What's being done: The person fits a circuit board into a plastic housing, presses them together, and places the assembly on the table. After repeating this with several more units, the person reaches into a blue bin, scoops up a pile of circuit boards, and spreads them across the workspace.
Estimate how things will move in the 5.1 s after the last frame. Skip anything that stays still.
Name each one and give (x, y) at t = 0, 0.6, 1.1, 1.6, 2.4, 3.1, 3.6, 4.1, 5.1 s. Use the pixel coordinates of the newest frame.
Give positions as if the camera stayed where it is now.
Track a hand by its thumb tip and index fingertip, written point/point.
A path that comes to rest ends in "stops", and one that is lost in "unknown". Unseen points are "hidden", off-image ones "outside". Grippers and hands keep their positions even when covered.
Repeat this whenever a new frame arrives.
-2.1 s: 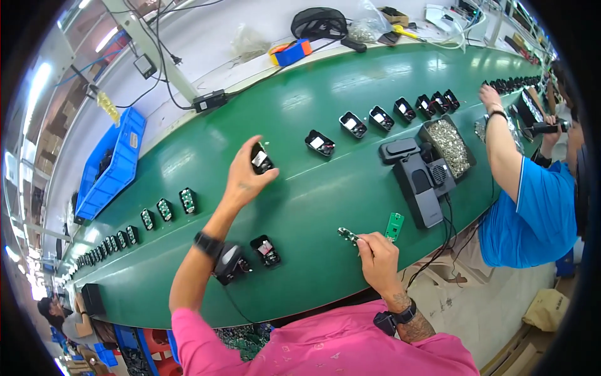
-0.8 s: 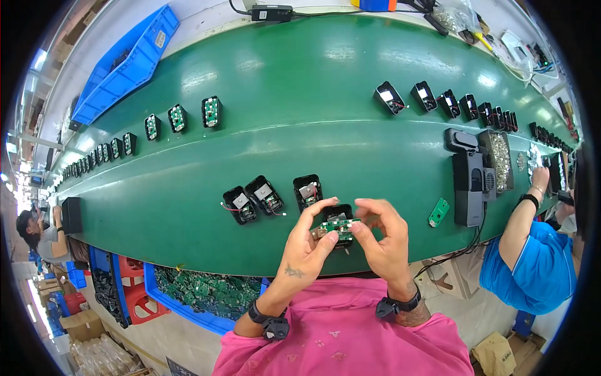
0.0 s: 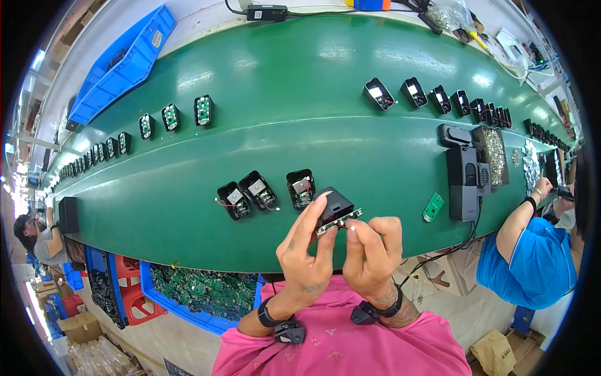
black plastic housing: (334, 206) (339, 206) (340, 212) (336, 209) (318, 206) (347, 200) (338, 191) (334, 193) (339, 198)
green circuit board: (339, 222) (341, 227) (339, 234) (331, 236) (321, 219) (348, 230) (336, 211) (332, 205) (337, 201)
left hand: (332, 228)/(320, 198) (331, 233)/(326, 202) (329, 233)/(332, 206) (327, 233)/(330, 206) (321, 228)/(313, 189) (335, 221)/(339, 188) (323, 215)/(323, 175) (330, 205)/(322, 181) (331, 196)/(329, 178)
right hand: (351, 227)/(354, 221) (347, 239)/(353, 241) (350, 236)/(354, 240) (345, 234)/(350, 238) (336, 222)/(340, 218) (353, 220)/(354, 229) (347, 219)/(352, 225) (344, 215)/(351, 217) (349, 209)/(350, 175)

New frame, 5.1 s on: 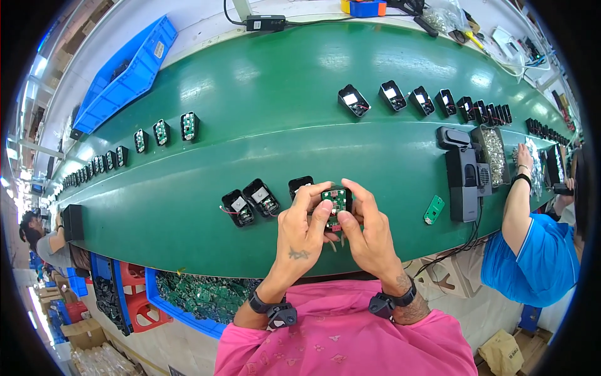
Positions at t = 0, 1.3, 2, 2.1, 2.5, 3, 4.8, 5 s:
black plastic housing: (336, 205) (328, 197) (333, 186) (334, 189) (333, 194) (333, 199) (226, 111) (226, 111)
green circuit board: (334, 208) (324, 198) (335, 199) (338, 201) (334, 207) (332, 204) (225, 109) (225, 109)
black plastic housing: (354, 101) (354, 101) (354, 101) (354, 101) (354, 101) (354, 101) (370, 204) (350, 209)
green circuit board: (434, 210) (434, 210) (434, 210) (434, 210) (434, 210) (434, 210) (403, 218) (393, 228)
left hand: (328, 203)/(326, 185) (320, 194)/(324, 172) (330, 204)/(318, 173) (333, 210)/(320, 176) (330, 208)/(323, 179) (325, 204)/(324, 180) (345, 209)/(359, 191) (349, 219)/(357, 211)
right hand: (346, 215)/(346, 182) (336, 215)/(344, 169) (344, 209)/(349, 189) (346, 207)/(350, 194) (345, 204)/(350, 203) (340, 203)/(335, 175) (410, 219)/(400, 212) (403, 223)/(390, 228)

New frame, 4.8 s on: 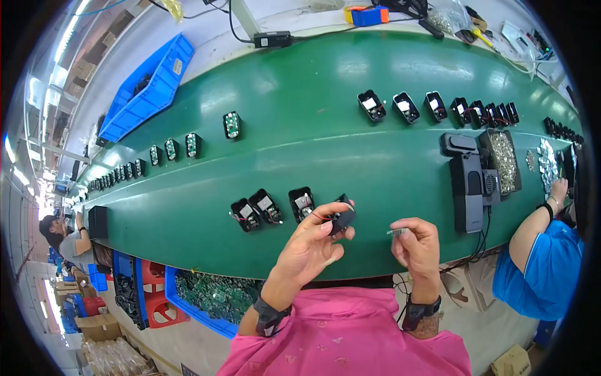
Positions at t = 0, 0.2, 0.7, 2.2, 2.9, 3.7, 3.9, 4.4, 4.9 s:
black plastic housing: (339, 216) (333, 221) (330, 225) (334, 220) (333, 218) (340, 235) (348, 228) (344, 224) (342, 229)
green circuit board: (396, 232) (380, 243) (352, 241) (340, 237) (338, 232) (352, 239) (347, 254) (345, 232) (340, 232)
left hand: (328, 220)/(347, 203) (339, 230)/(351, 223) (344, 245)/(349, 236) (338, 239)/(335, 214) (335, 237)/(342, 212) (346, 252)/(347, 214) (348, 243)/(351, 213) (337, 239)/(339, 206) (340, 225)/(341, 206)
right hand: (403, 234)/(395, 225) (392, 237)/(380, 241) (365, 235)/(367, 226) (354, 243)/(358, 241) (348, 238)/(352, 236) (364, 231)/(366, 243) (360, 239)/(365, 251) (354, 230)/(364, 240) (353, 229)/(352, 198)

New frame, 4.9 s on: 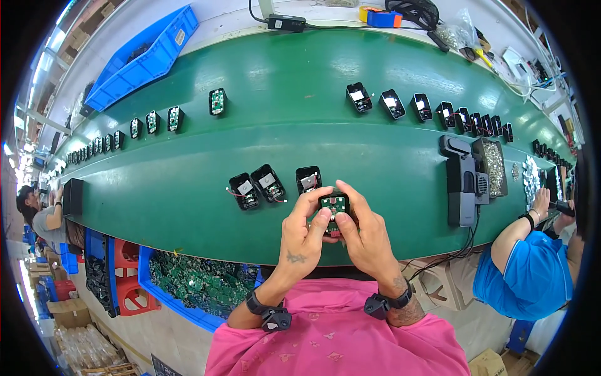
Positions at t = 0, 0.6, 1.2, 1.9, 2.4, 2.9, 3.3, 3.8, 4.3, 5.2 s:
black plastic housing: (333, 211) (346, 202) (285, 81) (226, 100) stops
green circuit board: (332, 213) (344, 220) (282, 80) (224, 98) stops
left hand: (329, 209)/(330, 189) (337, 212)/(339, 192) (241, 255)/(235, 249) (256, 306)/(244, 304) (268, 307)/(257, 302) (205, 289)/(190, 288) (202, 273)/(188, 274) (197, 261)/(183, 261) (203, 259)/(188, 259) (219, 263)/(201, 262)
right hand: (342, 213)/(342, 182) (350, 212)/(350, 189) (280, 77)/(280, 72) (225, 288)/(226, 274) (244, 262)/(247, 254) (241, 266)/(246, 264) (234, 263)/(237, 259) (229, 255)/(229, 257) (223, 257)/(222, 262) (226, 258)/(226, 262)

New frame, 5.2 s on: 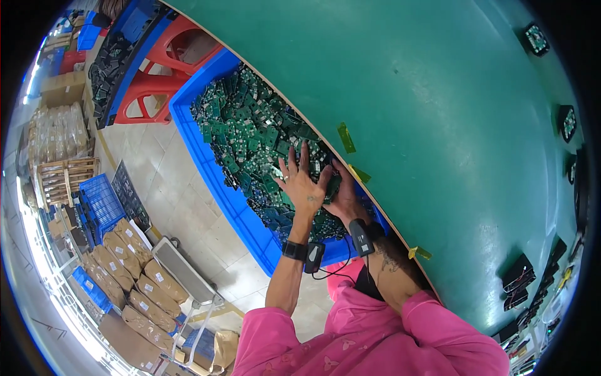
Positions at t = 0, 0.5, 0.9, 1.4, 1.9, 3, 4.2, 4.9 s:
pile of green circuit boards: (302, 174) (281, 199) (250, 295) (284, 303) (291, 326) (515, 325) (513, 326) (507, 314)
left hand: (327, 172)/(300, 146) (318, 204)/(277, 176) (324, 257)/(261, 235) (339, 257)/(296, 241) (352, 280)/(310, 270) (502, 327)/(522, 315) (476, 345)/(512, 327) (459, 328)/(489, 323)
right hand: (332, 165)/(328, 170) (317, 187)/(301, 191) (321, 232)/(278, 235) (344, 244)/(306, 248) (358, 246)/(316, 246) (503, 323)/(513, 313) (492, 345)/(496, 333) (473, 336)/(484, 338)

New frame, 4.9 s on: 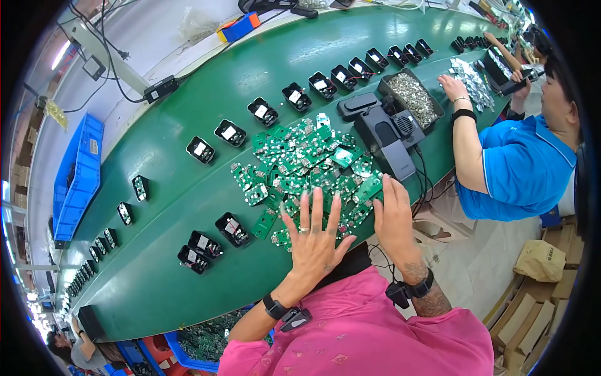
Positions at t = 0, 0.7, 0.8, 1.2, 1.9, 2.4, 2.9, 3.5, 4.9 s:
black plastic housing with wires: (233, 229) (233, 229) (233, 229) (233, 229) (233, 229) (233, 229) (233, 229) (233, 229) (215, 231)
left hand: (352, 237)/(335, 198) (329, 247)/(295, 208) (326, 249)/(293, 212) (335, 247)/(303, 208) (341, 243)/(311, 206) (341, 239)/(316, 203) (334, 237)/(305, 203) (338, 246)/(311, 209) (203, 259)/(170, 260)
right hand: (378, 202)/(385, 177) (361, 219)/(377, 189) (370, 216)/(388, 189) (364, 205)/(371, 183) (274, 173)/(275, 147) (280, 149)/(285, 142) (290, 153)/(281, 144) (277, 180)/(273, 159) (232, 259)/(232, 217)

